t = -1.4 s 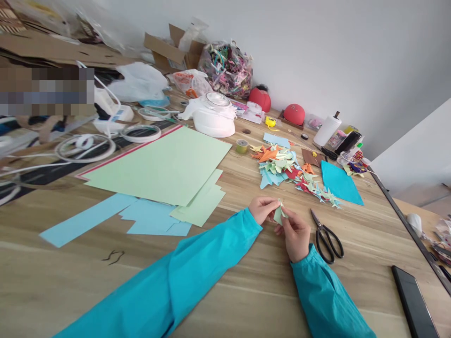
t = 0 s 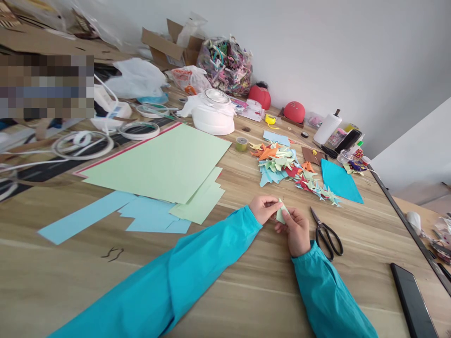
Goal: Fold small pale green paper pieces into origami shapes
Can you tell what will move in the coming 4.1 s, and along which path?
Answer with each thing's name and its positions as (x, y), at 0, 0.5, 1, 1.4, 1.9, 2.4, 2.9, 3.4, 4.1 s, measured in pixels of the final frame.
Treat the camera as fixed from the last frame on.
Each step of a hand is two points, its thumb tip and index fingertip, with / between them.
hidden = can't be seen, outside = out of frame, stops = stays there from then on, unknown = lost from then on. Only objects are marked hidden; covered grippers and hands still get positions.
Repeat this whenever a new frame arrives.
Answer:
left hand: (287, 205)/(283, 208) (285, 203)/(282, 209) (280, 193)/(281, 209) (286, 205)/(278, 212) (287, 205)/(276, 213) (287, 205)/(277, 213) (285, 202)/(277, 212) (285, 198)/(278, 212) (288, 207)/(279, 214)

